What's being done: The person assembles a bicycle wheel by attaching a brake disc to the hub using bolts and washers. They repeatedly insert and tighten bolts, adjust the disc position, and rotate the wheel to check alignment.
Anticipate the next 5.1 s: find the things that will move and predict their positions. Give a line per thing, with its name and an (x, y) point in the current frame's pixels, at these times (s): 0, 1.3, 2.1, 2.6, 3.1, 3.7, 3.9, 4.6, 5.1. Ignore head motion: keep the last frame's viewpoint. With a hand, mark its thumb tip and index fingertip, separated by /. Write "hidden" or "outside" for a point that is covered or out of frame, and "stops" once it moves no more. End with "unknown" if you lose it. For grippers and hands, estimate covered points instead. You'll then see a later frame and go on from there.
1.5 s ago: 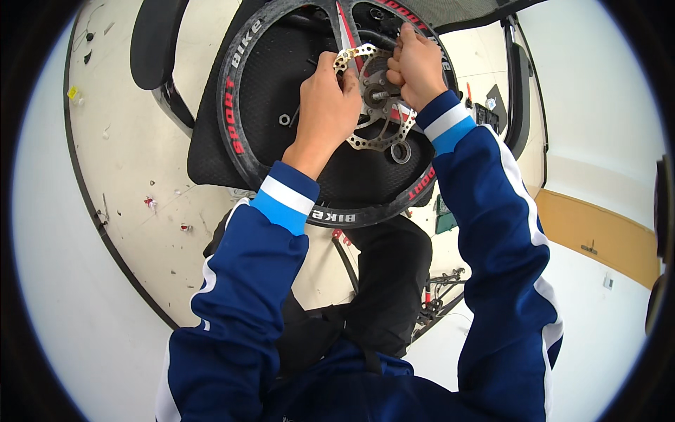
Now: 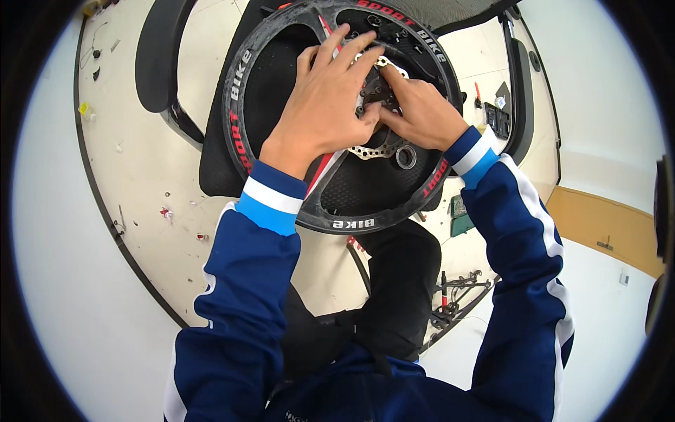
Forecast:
black hex key: hidden (381, 90) (367, 94) (369, 99) (383, 90) (382, 99) (382, 93) (355, 72) (339, 61)
left hand: (367, 99)/(376, 48) (368, 97)/(371, 87) (349, 98)/(345, 89) (366, 124)/(353, 104) (362, 93)/(367, 85) (361, 102)/(370, 93) (363, 91)/(368, 82) (368, 79)/(339, 51) (350, 75)/(332, 81)
right hand: (373, 108)/(385, 77) (399, 98)/(392, 90) (388, 101)/(388, 94) (388, 96)/(385, 86) (398, 96)/(398, 88) (397, 104)/(396, 96) (396, 102)/(399, 96) (388, 78)/(397, 75) (329, 65)/(339, 64)

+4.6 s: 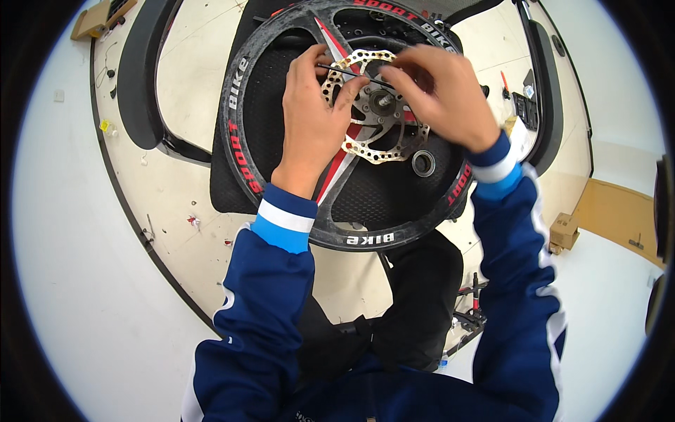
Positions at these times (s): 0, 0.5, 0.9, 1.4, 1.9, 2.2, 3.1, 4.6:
silver brake disc: (378, 105) (379, 105) (376, 104) (374, 102) (374, 102) (376, 102) (378, 110) (354, 112)
black hex key: (350, 74) (334, 64) (332, 63) (391, 46) (400, 57) (392, 55) (377, 60) (347, 88)
left hand: (365, 80)/(331, 54) (346, 77)/(332, 86) (337, 77)/(331, 89) (336, 74)/(331, 86) (338, 75)/(331, 87) (339, 75)/(331, 85) (366, 49)/(368, 31) (347, 114)/(328, 68)
right hand: (385, 77)/(397, 72) (323, 70)/(337, 67) (325, 67)/(333, 60) (371, 23)/(389, 34) (384, 28)/(398, 51) (376, 28)/(394, 46) (394, 89)/(392, 63) (368, 103)/(373, 99)

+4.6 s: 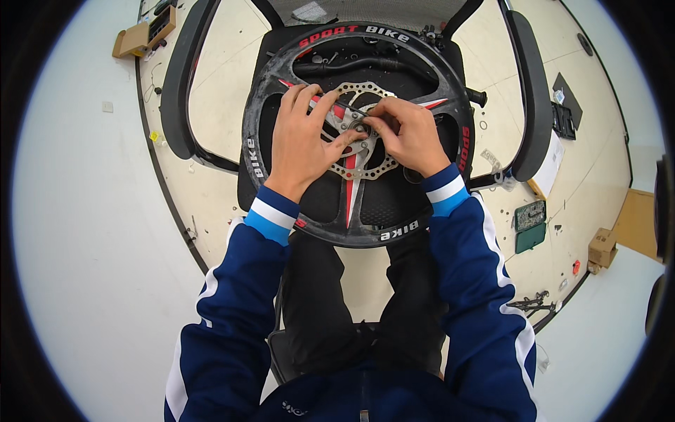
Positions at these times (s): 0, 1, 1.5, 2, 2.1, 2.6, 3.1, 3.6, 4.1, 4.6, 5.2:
black hex key: (352, 110) (341, 108) (298, 133) (320, 99) (329, 79) (364, 85) (370, 105) (373, 103) (360, 109) (366, 111) (373, 109)
left hand: (354, 132)/(334, 94) (316, 121)/(318, 109) (298, 153)/(303, 147) (318, 121)/(322, 120) (319, 106)/(322, 106) (352, 83)/(349, 81) (341, 114)/(346, 103) (345, 89)/(357, 80) (330, 108)/(340, 96) (334, 108)/(346, 95) (342, 102)/(352, 90)
right hand: (371, 121)/(376, 117) (368, 109)/(365, 101) (383, 92)/(387, 88) (392, 90)/(400, 89) (399, 98)/(407, 102) (391, 144)/(394, 158) (401, 109)/(395, 96) (391, 120)/(386, 114) (384, 119)/(382, 113) (387, 123)/(390, 120) (389, 124)/(393, 117)

